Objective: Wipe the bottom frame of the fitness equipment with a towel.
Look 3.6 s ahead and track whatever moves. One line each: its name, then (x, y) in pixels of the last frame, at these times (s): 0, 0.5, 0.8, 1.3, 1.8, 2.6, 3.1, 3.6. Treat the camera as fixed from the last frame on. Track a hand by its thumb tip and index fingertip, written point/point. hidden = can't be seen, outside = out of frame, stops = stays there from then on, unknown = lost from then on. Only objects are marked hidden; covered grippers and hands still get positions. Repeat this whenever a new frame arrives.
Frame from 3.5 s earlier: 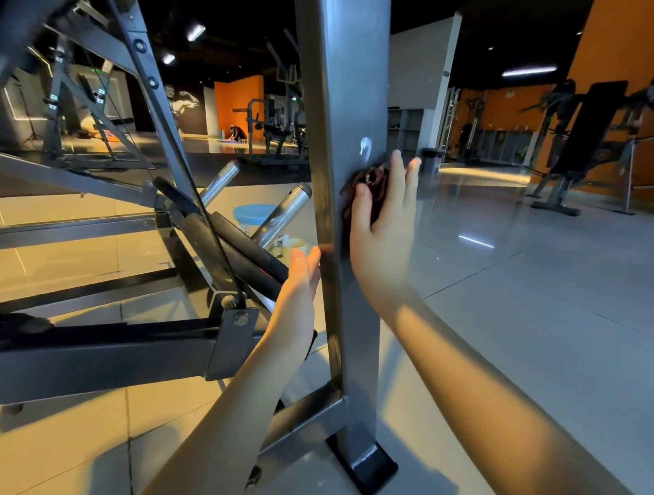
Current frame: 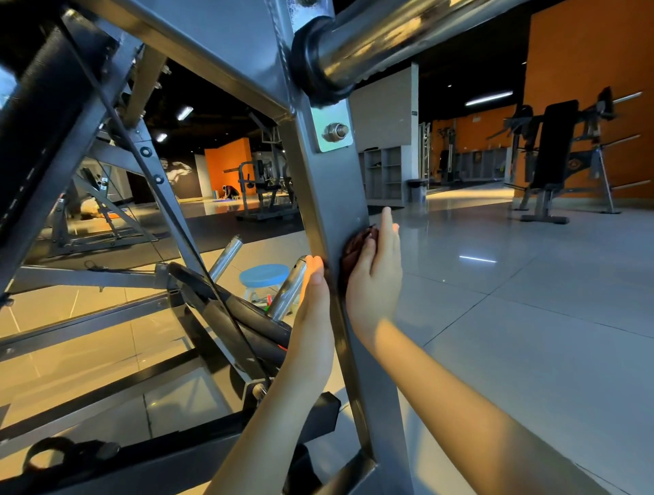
dark brown towel: (357, 250) (348, 243) (348, 257) (348, 235) (351, 221) (341, 207) (355, 221) (338, 172)
right hand: (372, 238)/(388, 205) (356, 230)/(365, 196) (360, 245)/(374, 215) (346, 222)/(371, 197) (351, 213)/(387, 201) (344, 198)/(368, 167) (359, 209)/(381, 187) (343, 162)/(368, 143)

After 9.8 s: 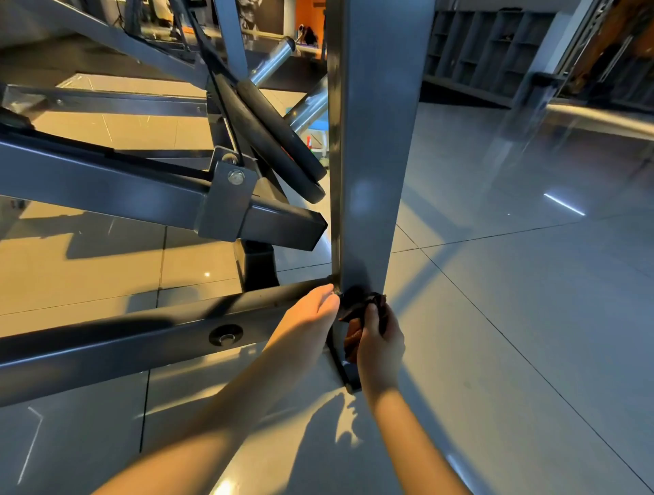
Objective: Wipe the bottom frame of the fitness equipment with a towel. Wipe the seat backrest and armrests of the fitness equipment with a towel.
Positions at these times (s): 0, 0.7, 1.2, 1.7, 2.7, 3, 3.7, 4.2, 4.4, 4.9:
dark brown towel: (358, 316) (244, 400) hidden hidden hidden hidden hidden hidden hidden hidden
left hand: (329, 289)/(333, 278) (137, 323)/(178, 318) unknown
right hand: (371, 299)/(360, 299) (275, 363)/(232, 380) unknown

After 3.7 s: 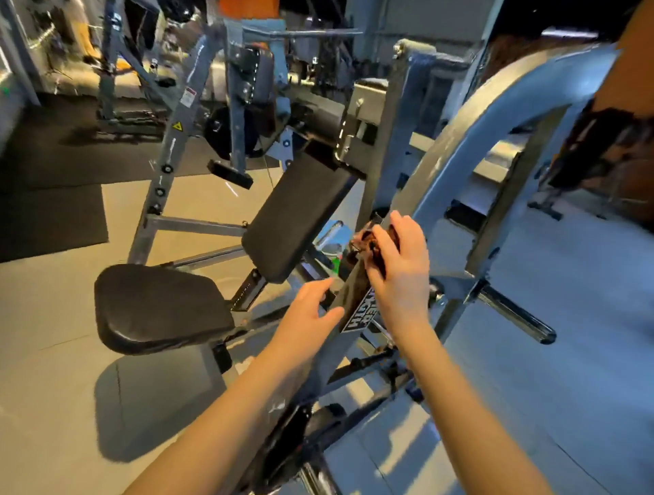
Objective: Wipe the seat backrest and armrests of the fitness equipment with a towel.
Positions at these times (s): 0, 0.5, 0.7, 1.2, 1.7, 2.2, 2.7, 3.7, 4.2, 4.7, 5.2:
dark brown towel: (368, 245) (372, 228) (394, 183) (399, 173) (389, 204) (394, 186) (421, 138) (438, 111) (404, 164) (399, 162) (433, 126)
left hand: (342, 303)/(335, 273) (372, 286)/(362, 260) (373, 288)/(361, 262) (387, 274)/(376, 233) (387, 270)/(378, 229) (393, 261)/(381, 219) (405, 238)/(397, 197) stops
right hand: (372, 260)/(379, 230) (368, 232)/(377, 212) (399, 178)/(403, 157) (406, 169)/(409, 162) (390, 206)/(391, 193) (405, 174)/(406, 179) (429, 125)/(432, 135) (441, 110)/(441, 101) (408, 164)/(405, 164) (410, 160)/(409, 159) (440, 121)/(437, 115)

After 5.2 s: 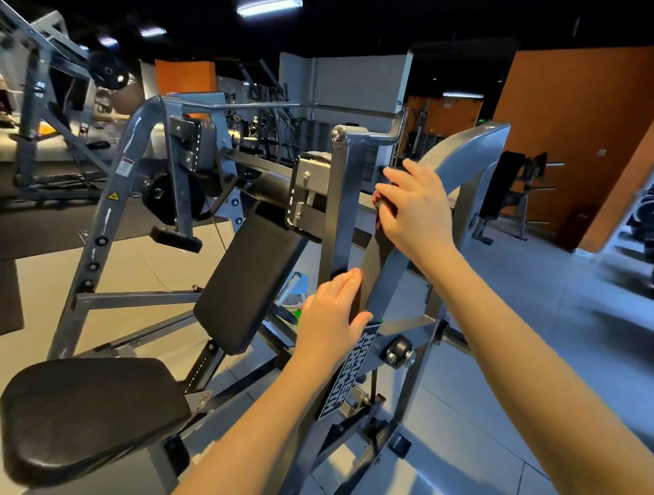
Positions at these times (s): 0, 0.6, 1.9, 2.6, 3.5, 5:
dark brown towel: (379, 202) (377, 211) (429, 149) (415, 164) (448, 139) (457, 143)
left hand: (370, 311)/(356, 268) (368, 315)/(372, 263) (396, 268)/(394, 224) (408, 234)/(408, 196) (433, 210)/(426, 173) (437, 180)/(437, 150)
right hand: (384, 199)/(381, 192) (381, 211)/(374, 206) (436, 136)/(417, 152) (425, 152)/(413, 159) (457, 128)/(445, 148) (468, 126)/(446, 127)

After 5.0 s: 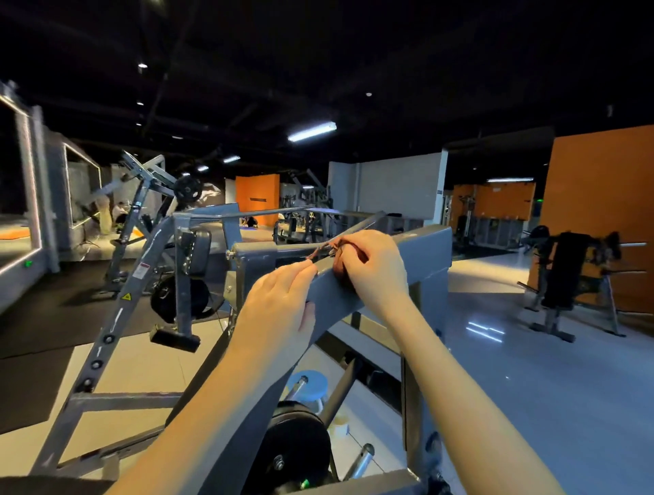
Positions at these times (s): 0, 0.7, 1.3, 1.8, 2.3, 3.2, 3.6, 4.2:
dark brown towel: (342, 259) (366, 246) (405, 227) (401, 231) (407, 236) (419, 229) (414, 229) (399, 236)
left hand: (308, 306)/(311, 269) (328, 295)/(335, 260) (357, 271)/(368, 257) (385, 267)/(396, 228) (383, 281)/(393, 236) (368, 304)/(374, 258) (393, 269)/(404, 224) (364, 306)/(371, 260)
right hand: (347, 241)/(331, 242) (375, 231)/(361, 237) (405, 220)/(398, 214) (409, 224)/(402, 234) (413, 222)/(407, 235) (421, 219)/(414, 229) (416, 218)/(415, 220) (408, 223)/(400, 237)

